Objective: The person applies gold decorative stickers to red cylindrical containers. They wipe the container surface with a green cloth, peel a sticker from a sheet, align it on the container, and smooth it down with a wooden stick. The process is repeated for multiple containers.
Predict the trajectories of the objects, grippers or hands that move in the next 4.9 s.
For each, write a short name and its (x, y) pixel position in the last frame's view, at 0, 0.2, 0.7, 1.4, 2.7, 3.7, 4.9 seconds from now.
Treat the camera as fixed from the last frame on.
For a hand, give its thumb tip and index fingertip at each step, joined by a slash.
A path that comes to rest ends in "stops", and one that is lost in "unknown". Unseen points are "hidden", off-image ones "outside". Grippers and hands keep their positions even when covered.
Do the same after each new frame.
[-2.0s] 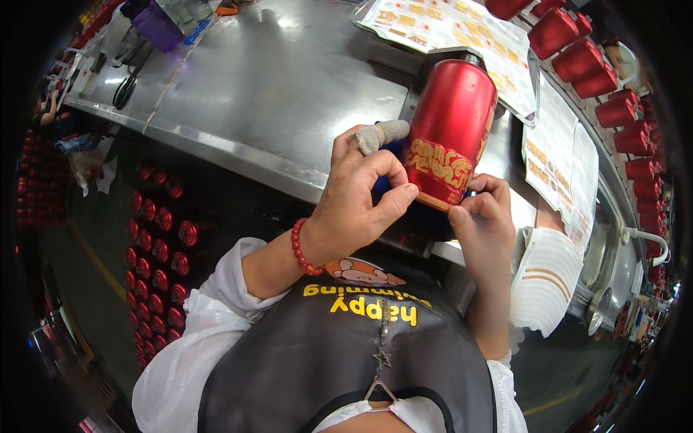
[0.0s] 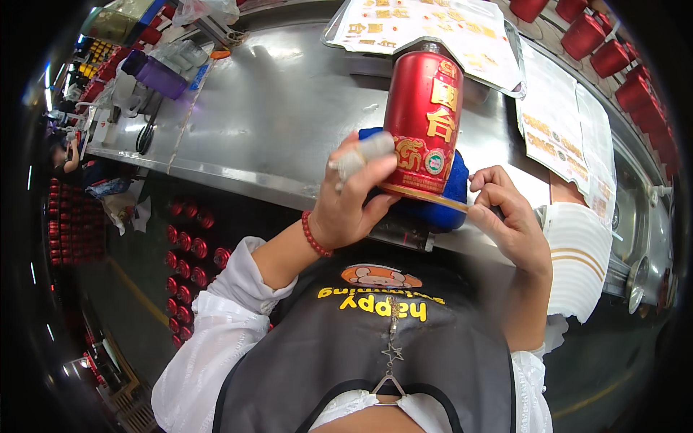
left hand: (399, 197)/(405, 164) (391, 213)/(406, 215) (392, 199)/(402, 195) (403, 198)/(415, 190) (396, 195)/(405, 182) (386, 210)/(402, 213) (424, 200)/(443, 189)
right hand: (469, 217)/(481, 221) (473, 215)/(483, 219) (467, 208)/(477, 211) (460, 203)/(471, 206) (466, 208)/(480, 213) (463, 203)/(478, 210) (452, 196)/(463, 199)

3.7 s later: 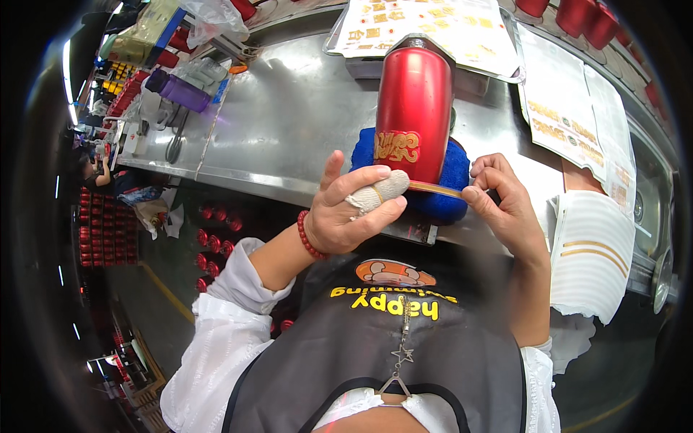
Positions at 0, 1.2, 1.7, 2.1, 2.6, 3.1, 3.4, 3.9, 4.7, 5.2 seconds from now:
thin gold strip sticker: (431, 188) hidden (415, 187) (394, 183) (407, 185) (418, 187) (409, 191) (394, 198) stops
square gold lettering sticker: hidden hidden hidden hidden hidden hidden hidden (618, 197) (618, 197) (629, 187)
left hand: (386, 203)/(399, 204) (422, 192)/(435, 178) (400, 176)/(369, 117) (416, 181)/(381, 109) (401, 204)/(426, 202) (374, 201)/(393, 188) (402, 196)/(426, 203) (361, 189)/(375, 181) (349, 180)/(357, 159) (351, 180)/(358, 158)
right hand: (463, 194)/(480, 201) (452, 188)/(465, 190) (455, 194)/(461, 174) (441, 216)/(442, 177) (440, 217)/(439, 177) (440, 218)/(441, 178) (517, 196)/(508, 161) (631, 185)/(626, 169) (630, 176)/(630, 186) (634, 178)/(637, 183)

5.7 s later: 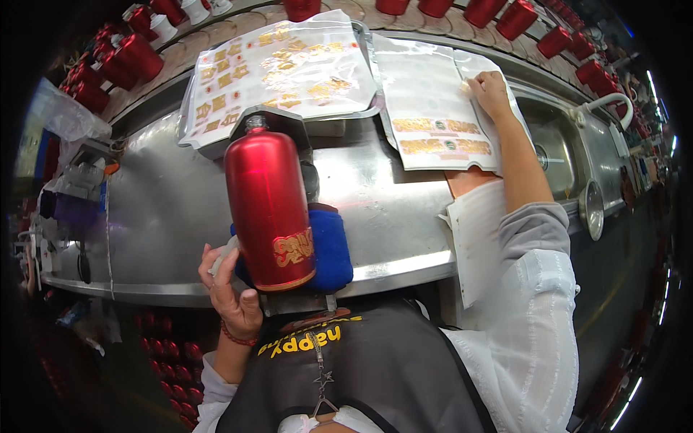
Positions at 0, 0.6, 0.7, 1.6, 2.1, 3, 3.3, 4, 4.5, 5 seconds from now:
red bottle with gold decorations: (269, 206) (281, 199) (284, 197) (283, 197) (281, 201) (281, 202) (281, 202) (265, 207) (269, 206) (279, 199)
thin gold strip sticker: (287, 285) (298, 271) (300, 268) (294, 272) (293, 280) (292, 279) (293, 280) (270, 285) (289, 274) (294, 271)
square gold lettering sticker: (469, 89) (362, 129) (300, 188) (260, 201) (266, 200) (265, 192) (265, 192) (240, 202) (264, 201) (274, 183)
green squeegee card: hidden hidden hidden hidden hidden hidden hidden (270, 244) (255, 187) (306, 159)
left hand: (258, 292)/(235, 248) (304, 269)/(236, 216) (307, 266)/(236, 210) (272, 215)/(230, 159) (267, 195)/(234, 154) (262, 189)/(240, 153) (259, 190)/(241, 153) (234, 242)/(218, 155) (289, 277)/(232, 222) (293, 278)/(237, 218)
right hand: (472, 80)/(478, 81) (394, 104)/(412, 105) (342, 147)/(360, 143) (268, 167)/(283, 156) (292, 217)/(277, 173) (288, 221)/(278, 174) (288, 222)/(277, 175) (295, 249)/(279, 245) (246, 187)/(246, 174) (300, 198)/(285, 180)

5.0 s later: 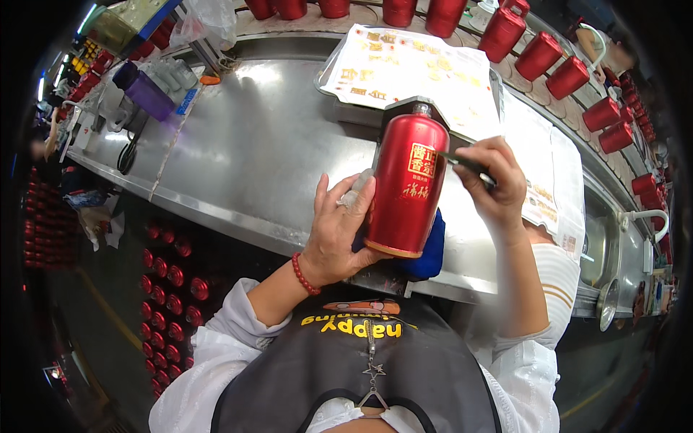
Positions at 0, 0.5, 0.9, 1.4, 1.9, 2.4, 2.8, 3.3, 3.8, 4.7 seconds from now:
red bottle with gold decorations: (407, 184) (401, 188) (413, 191) (191, 283) (203, 254) (206, 258) hidden hidden hidden hidden
thin gold strip sticker: (392, 251) (388, 253) (400, 249) (228, 297) hidden hidden hidden hidden hidden hidden
square gold lettering sticker: (420, 169) (413, 182) (437, 161) (185, 271) hidden hidden hidden hidden hidden hidden
green squeegee card: (466, 163) (407, 141) (491, 190) (472, 201) (473, 192) (470, 47) outside hidden hidden hidden
plain red bottle: hidden hidden hidden hidden hidden (399, 0) (483, 29) (500, 27) (341, 201) (354, 179)
left hand: (391, 256)/(370, 181) (382, 122)/(394, 120) (425, 111)/(424, 122) (120, 254)/(129, 248) (203, 249)/(194, 252) (205, 258)/(197, 259) (171, 270)/(167, 266) (207, 160)/(214, 124) (345, 140)/(382, 153) (352, 119)/(383, 128)
right hand: (442, 191)/(443, 171) (409, 131)/(411, 119) (500, 183)/(500, 164) (492, 182)/(486, 163) (485, 173)/(488, 155) (462, 21)/(448, 13) outside/(504, 7) outside (403, 128)/(384, 150) (401, 140)/(390, 142)

